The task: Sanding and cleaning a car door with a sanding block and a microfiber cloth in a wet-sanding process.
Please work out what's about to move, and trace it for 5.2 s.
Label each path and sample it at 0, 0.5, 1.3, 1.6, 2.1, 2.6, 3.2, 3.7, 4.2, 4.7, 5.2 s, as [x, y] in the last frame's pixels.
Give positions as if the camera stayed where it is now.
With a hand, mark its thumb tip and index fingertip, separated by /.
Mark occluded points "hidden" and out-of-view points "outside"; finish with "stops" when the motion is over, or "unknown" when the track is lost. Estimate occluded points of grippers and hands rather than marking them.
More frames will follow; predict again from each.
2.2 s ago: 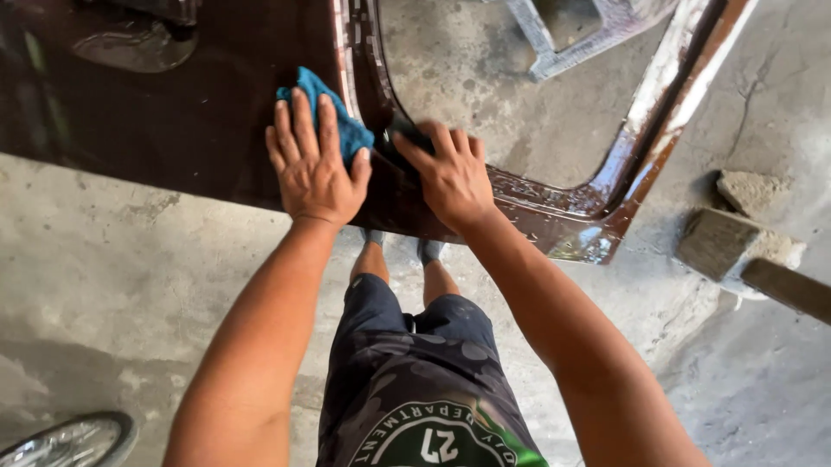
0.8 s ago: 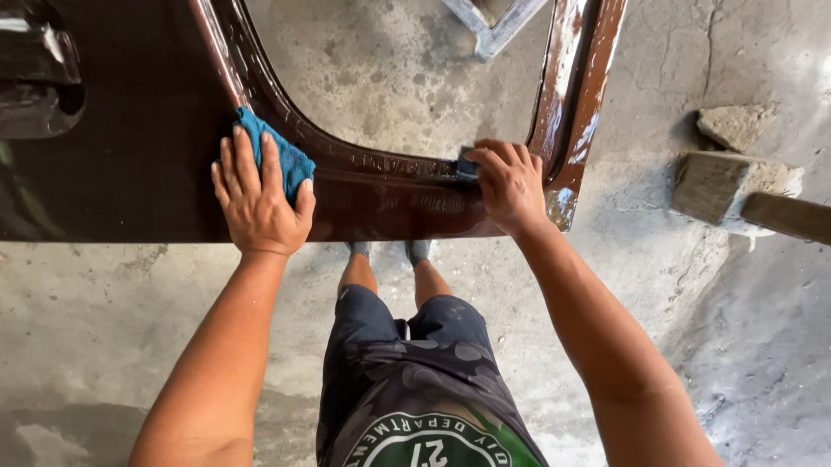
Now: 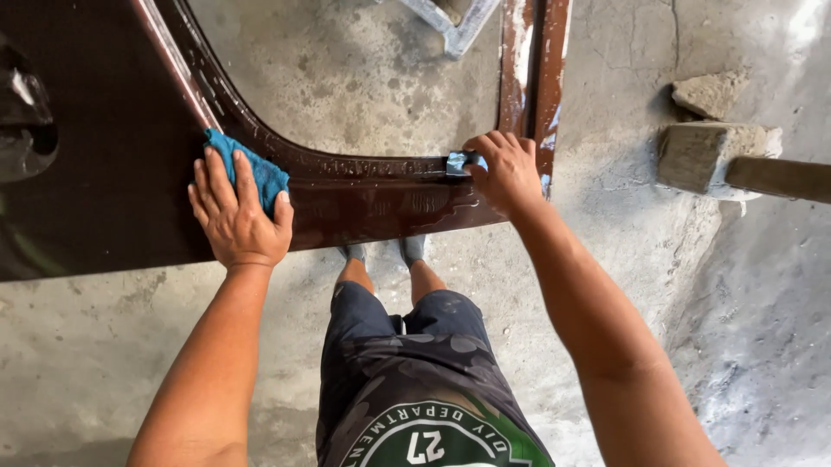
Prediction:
blue microfiber cloth: [249, 171] [323, 186] [320, 280] [320, 280] [354, 217] [554, 153] [579, 11] [585, 2] [588, 16] stops
dark gray sanding block: [466, 163] [496, 199] [332, 219] [297, 211] [279, 210] [459, 181] outside [524, 1] [519, 70] [516, 82] [525, 40]
left hand: [287, 194]/[239, 153] [340, 213]/[318, 164] [333, 237]/[341, 217] [305, 215]/[310, 205] [280, 209]/[277, 182] [452, 184]/[453, 166] [508, 2]/outside [516, 12]/outside [518, 101]/[522, 63] [522, 105]/[516, 69] [523, 73]/[525, 35]
right hand: [467, 174]/[466, 153] [495, 193]/[511, 189] [342, 216]/[353, 205] [347, 206]/[362, 196] [351, 242]/[362, 197] [515, 177]/[552, 153] [533, 76]/[569, 34] [550, 73]/[570, 34] [544, 96]/[561, 45] [541, 92]/[562, 49] [542, 86]/[563, 50]

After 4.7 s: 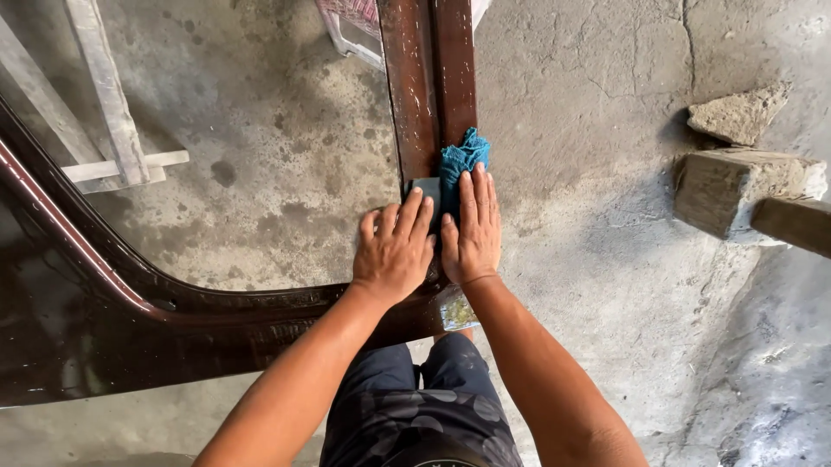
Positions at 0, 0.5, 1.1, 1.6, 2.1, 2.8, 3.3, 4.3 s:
blue microfiber cloth: [464, 163] [463, 168] [465, 168] [463, 176] [466, 173] [470, 169] [441, 127] [432, 258]
dark gray sanding block: [423, 204] [429, 160] [423, 211] [421, 156] [410, 115] [418, 185] [389, 208] [371, 229]
left hand: [431, 229]/[423, 188] [430, 195]/[428, 156] [418, 235]/[420, 200] [423, 190]/[423, 150] [413, 159]/[408, 115] [425, 204]/[420, 167] [394, 225]/[384, 196] [371, 237]/[357, 207]
right hand: [447, 218]/[467, 172] [443, 216]/[469, 173] [440, 219]/[468, 174] [438, 220]/[467, 176] [438, 221]/[468, 176] [438, 219]/[469, 175] [401, 188]/[430, 135] [406, 298]/[416, 256]

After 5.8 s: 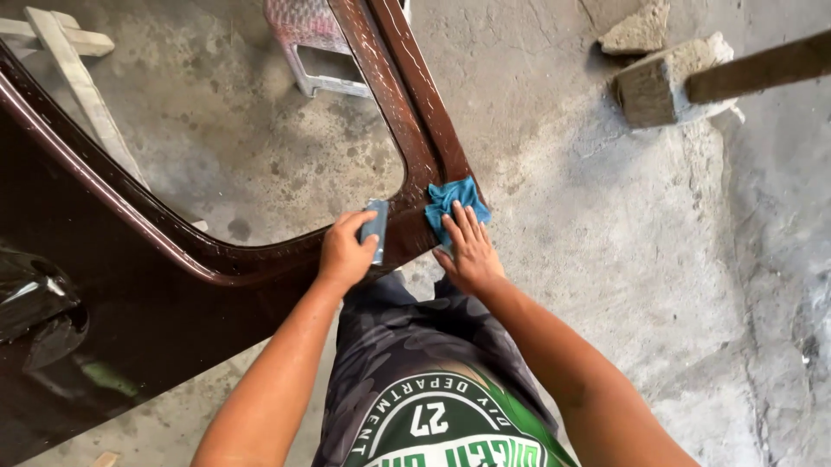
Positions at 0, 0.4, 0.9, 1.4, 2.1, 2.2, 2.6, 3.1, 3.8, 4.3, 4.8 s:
blue microfiber cloth: [454, 208] [457, 162] [417, 74] [395, 22] [395, 23] [395, 19] [398, 24] [398, 24] outside [395, 71] [410, 115]
dark gray sanding block: [374, 231] [411, 154] [385, 86] [365, 35] outside [362, 21] outside outside [301, 53] [330, 38] [349, 4]
left hand: [372, 237]/[371, 215] [417, 174]/[411, 147] [396, 98]/[378, 77] [377, 60]/[362, 34] [363, 5]/outside [375, 35]/[357, 13] [363, 6]/outside outside [315, 61]/[294, 43] [338, 46]/[320, 28] [364, 26]/[345, 2]
right hand: [433, 255]/[444, 217] [454, 203]/[452, 171] [424, 111]/[417, 84] [402, 58]/[397, 27] [402, 57]/[399, 27] [401, 56]/[398, 25] [403, 61]/[401, 29] [402, 61]/[399, 31] outside [384, 121]/[380, 78] [410, 164]/[398, 127]

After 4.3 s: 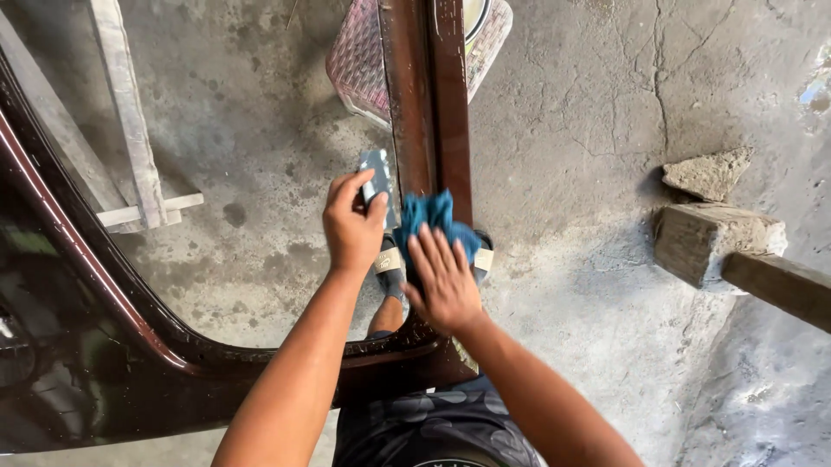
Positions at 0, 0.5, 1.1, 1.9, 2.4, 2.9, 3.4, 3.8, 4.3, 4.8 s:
blue microfiber cloth: [435, 231] [434, 268] [437, 271] [438, 266] [437, 268] [436, 269] [425, 72] [438, 195] [446, 272] [448, 320]
dark gray sanding block: [377, 185] [413, 145] [421, 139] [424, 171] [419, 174] [402, 144] [339, 202] [375, 193] [427, 192] [435, 249]
left hand: [383, 195]/[370, 172] [421, 172]/[410, 141] [427, 163]/[424, 128] [424, 189]/[424, 153] [426, 178]/[417, 156] [418, 156]/[402, 133] [352, 204]/[336, 180] [380, 197]/[374, 172] [429, 215]/[430, 187] [439, 257]/[433, 230]
right hand: [403, 280]/[416, 232] [414, 322]/[417, 279] [416, 321]/[418, 280] [416, 320]/[417, 279] [416, 321]/[416, 281] [416, 322]/[418, 280] [382, 127]/[401, 77] [401, 246]/[415, 197] [421, 330]/[427, 289] [433, 369]/[430, 332]

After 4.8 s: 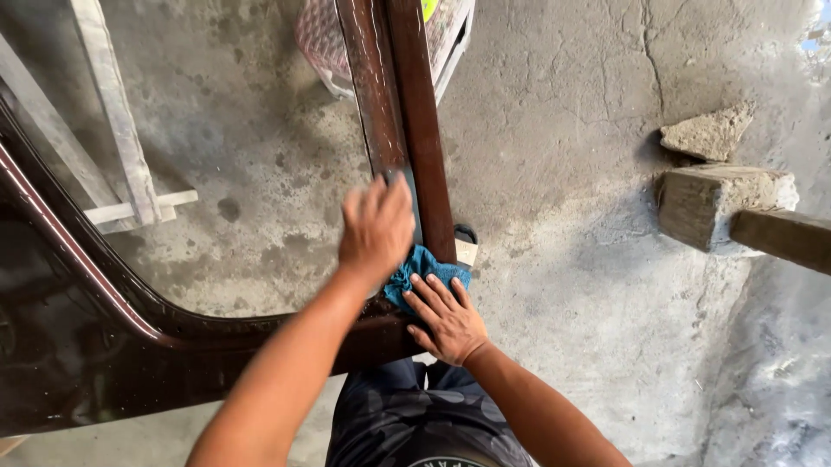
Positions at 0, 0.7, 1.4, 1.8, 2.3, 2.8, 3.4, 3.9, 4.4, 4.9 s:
blue microfiber cloth: [425, 278] [428, 277] [427, 214] [402, 47] [429, 235] [422, 292] [272, 317] [114, 397] outside outside
dark gray sanding block: [403, 200] [397, 186] [355, 160] [296, 251] [299, 295] [346, 394] outside outside outside outside
left hand: [407, 208]/[399, 180] [402, 199]/[394, 169] [361, 174]/[348, 146] [304, 263]/[291, 236] [299, 310]/[299, 280] [346, 400]/[338, 372] outside/[199, 460] outside outside outside
right hand: [411, 329]/[407, 291] [413, 326]/[409, 289] [382, 255]/[391, 213] [328, 114]/[341, 54] [399, 289]/[387, 256] [400, 358]/[381, 331] outside outside outside outside

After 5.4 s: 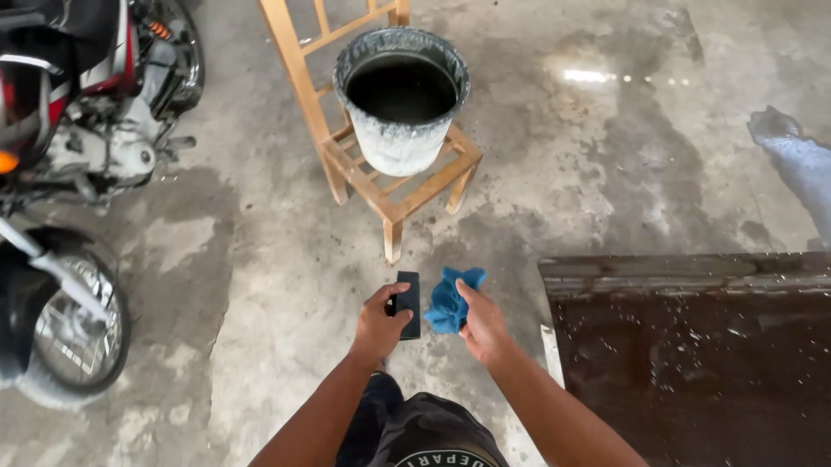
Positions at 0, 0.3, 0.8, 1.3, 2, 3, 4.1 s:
blue microfiber cloth: [452, 298] [436, 126] [411, 109] [411, 109] hidden [419, 72] [408, 114]
dark gray sanding block: [408, 305] [379, 198] [350, 139] [391, 80] [378, 99] [402, 60] [369, 71]
left hand: [409, 314]/[407, 288] [380, 207]/[379, 186] [353, 140]/[351, 126] [391, 83]/[393, 72] [378, 100]/[384, 97] [408, 57]/[408, 61] [375, 68]/[374, 73]
right hand: [461, 279]/[449, 277] [444, 90]/[435, 100] [451, 197]/[452, 205] [412, 80]/[418, 80] [393, 137]/[396, 146] [416, 54]/[421, 60] [403, 106]/[408, 112]

